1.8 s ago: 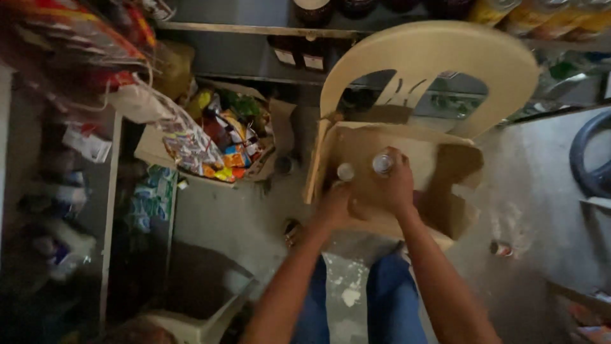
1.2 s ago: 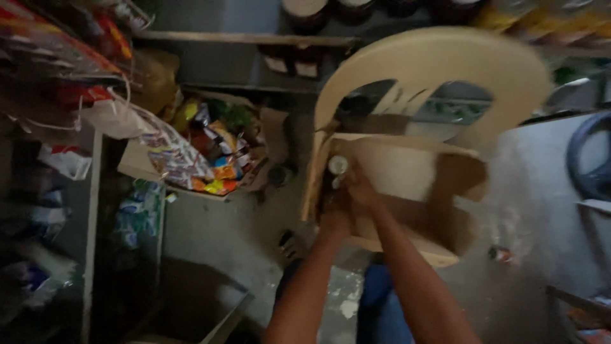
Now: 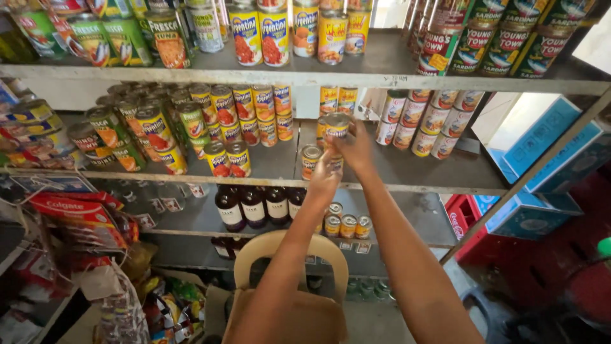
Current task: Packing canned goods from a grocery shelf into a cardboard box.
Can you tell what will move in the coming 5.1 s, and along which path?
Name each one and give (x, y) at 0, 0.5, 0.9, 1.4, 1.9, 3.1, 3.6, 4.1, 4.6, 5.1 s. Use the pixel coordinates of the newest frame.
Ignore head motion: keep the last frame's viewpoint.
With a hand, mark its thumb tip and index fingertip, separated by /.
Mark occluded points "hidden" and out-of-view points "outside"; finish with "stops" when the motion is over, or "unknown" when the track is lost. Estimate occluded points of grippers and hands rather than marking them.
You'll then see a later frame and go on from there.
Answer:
small yellow-orange can: (336, 130) (309, 220) (287, 281) (267, 266) (266, 273) stops
small yellow-orange can: (332, 164) (332, 164) hidden hidden hidden (340, 189) (295, 273) (291, 310) (274, 302) (272, 326)
left hand: (339, 169)/(331, 150) (295, 228)/(308, 227) (288, 326)/(284, 308) (290, 324)/(282, 303) (285, 320)/(281, 298) (323, 212)/(328, 210) (294, 278)/(305, 279) (289, 339)/(286, 331) (297, 343)/outside (285, 341)/(280, 325)
right hand: (328, 138)/(347, 114) (313, 233)/(324, 203) (294, 299)/(304, 286) (282, 280)/(292, 273) (293, 301)/(295, 285) (336, 191)/(353, 178) (309, 285)/(316, 269) (304, 330)/(319, 310) (293, 320)/(294, 315) (308, 333)/(307, 321)

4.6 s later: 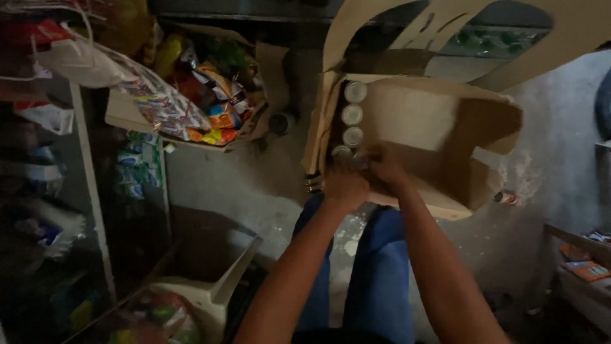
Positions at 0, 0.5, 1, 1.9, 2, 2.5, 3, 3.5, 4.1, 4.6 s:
small yellow-orange can: (361, 162) (360, 212) stops
small yellow-orange can: hidden hidden hidden outside (493, 87) (395, 171) (372, 156) (349, 171) stops
left hand: (363, 189)/(355, 186) (348, 187)/(342, 165) (574, 49)/outside (430, 52)/(436, 36) (399, 100)/(406, 87) (350, 187)/(353, 167) (354, 187)/(346, 153) (348, 181)/(351, 151) (428, 47)/outside outside
right hand: (359, 160)/(360, 152) (374, 175)/(374, 160) outside outside (517, 102)/outside (390, 173)/(408, 160) (373, 161)/(381, 148) (364, 174)/(394, 152) (457, 36)/outside unknown

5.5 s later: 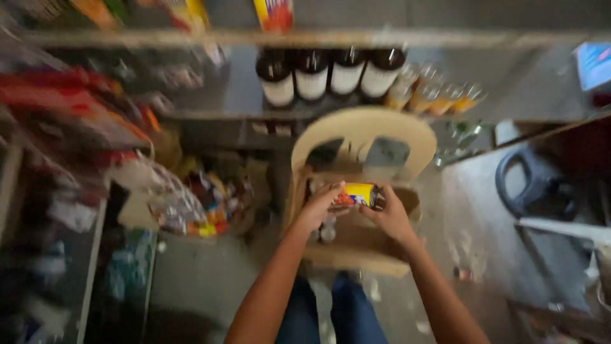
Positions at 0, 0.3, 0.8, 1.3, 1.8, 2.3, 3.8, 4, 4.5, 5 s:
yellow Argentina corned beef can: (357, 195) (366, 206) (338, 196) (336, 200) stops
yellow Argentina corned beef can: (275, 13) (275, 13) (275, 13) (275, 13) (296, 38) (307, 21) (341, 171) (333, 185) stops
left hand: (340, 183)/(348, 187) (338, 226)/(338, 211) (339, 224)/(330, 202) (333, 194)/(329, 166) (300, 63)/(287, 4) (314, 40)/outside (346, 202)/(342, 180) (348, 202)/(344, 178) (328, 163)/(326, 131) (246, 52)/outside
right hand: (360, 208)/(368, 188) (362, 210)/(374, 196) (336, 209)/(344, 182) (339, 192)/(336, 163) (304, 59)/outside (313, 50)/(312, 39) (347, 193)/(348, 173) (351, 200)/(348, 177) (331, 157)/(327, 126) (239, 37)/outside

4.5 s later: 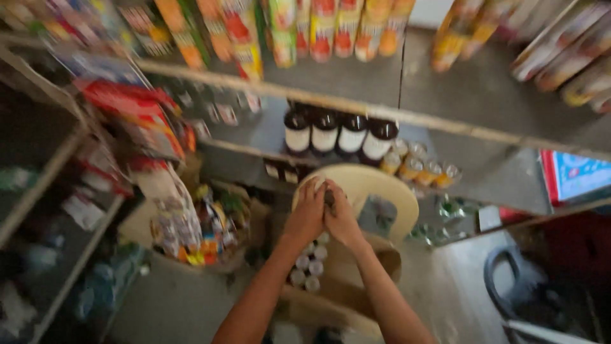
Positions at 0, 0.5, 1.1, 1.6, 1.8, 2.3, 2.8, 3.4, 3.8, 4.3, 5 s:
yellow Argentina corned beef can: (239, 21) (239, 21) (270, 42) (330, 208) (345, 261) (350, 281) (339, 286) stops
yellow Argentina corned beef can: (248, 60) (248, 60) (248, 60) (248, 60) (248, 60) (248, 60) (248, 60) (248, 60) (248, 60) (240, 78) (326, 243)
left hand: (323, 211)/(325, 182) (266, 109)/(254, 61) (267, 92)/(246, 59) (313, 190)/(324, 191) (335, 241)/(340, 252) (340, 287)/(337, 276) (340, 288)/(333, 270) (329, 247)/(331, 225) (273, 139)/(269, 112) (246, 115)/(242, 90) (318, 221)/(327, 228)
right hand: (326, 206)/(326, 179) (263, 98)/(275, 57) (253, 55)/(283, 21) (313, 216)/(329, 187) (339, 269)/(345, 250) (345, 285)/(355, 269) (341, 286)/(343, 271) (334, 253)/(336, 227) (277, 145)/(272, 112) (249, 85)/(253, 74) (319, 258)/(325, 227)

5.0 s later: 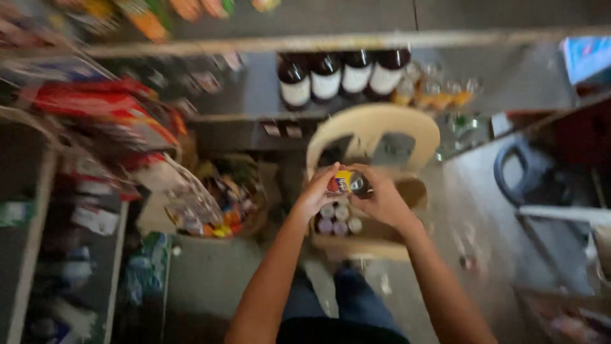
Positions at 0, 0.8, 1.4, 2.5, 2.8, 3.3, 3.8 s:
yellow Argentina corned beef can: (349, 183) (371, 197) (368, 200) hidden hidden hidden hidden
left hand: (335, 165)/(343, 170) (358, 227)/(355, 211) (358, 230)/(360, 208) (292, 69)/(278, 36) (278, 84)/(271, 26) (269, 30)/outside (311, 42)/outside
right hand: (349, 196)/(349, 167) (362, 200)/(372, 188) (362, 224)/(373, 193) outside outside (278, 14)/outside outside

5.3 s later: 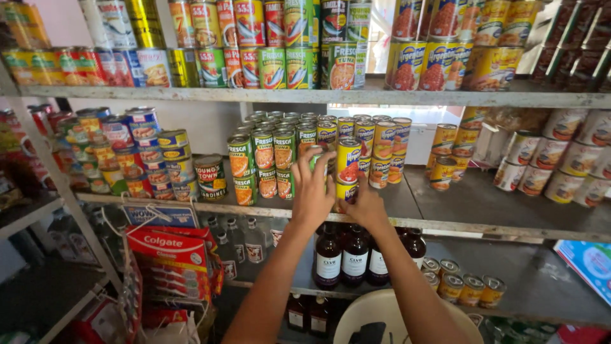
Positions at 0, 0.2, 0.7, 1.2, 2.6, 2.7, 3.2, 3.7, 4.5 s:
stack of two green Fresca cans: (316, 172) (317, 172) (312, 190) stops
stack of two yellow Argentina cans: (348, 172) (346, 172) (339, 188) stops
yellow-orange Argentina meat loaf can: (384, 140) (384, 140) (384, 140) (384, 140) (405, 185) (408, 200) (425, 209) stops
yellow-orange Argentina meat loaf can: (379, 173) (379, 173) (379, 173) (379, 173) (433, 211) (441, 214) (450, 213) stops
left hand: (328, 180)/(331, 154) (327, 193)/(335, 169) (373, 220)/(378, 194) (380, 216)/(366, 188) (411, 187)/(390, 164) (414, 203)/(391, 178) (397, 197)/(381, 182) (367, 203)/(360, 181) (368, 203)/(358, 175)
right hand: (339, 200)/(359, 174) (336, 200)/(362, 175) (369, 213)/(371, 200) (385, 187)/(405, 167) (419, 218)/(433, 185) (430, 223)/(446, 189) (425, 194)/(441, 164) (364, 185)/(397, 168) (368, 169)/(385, 163)

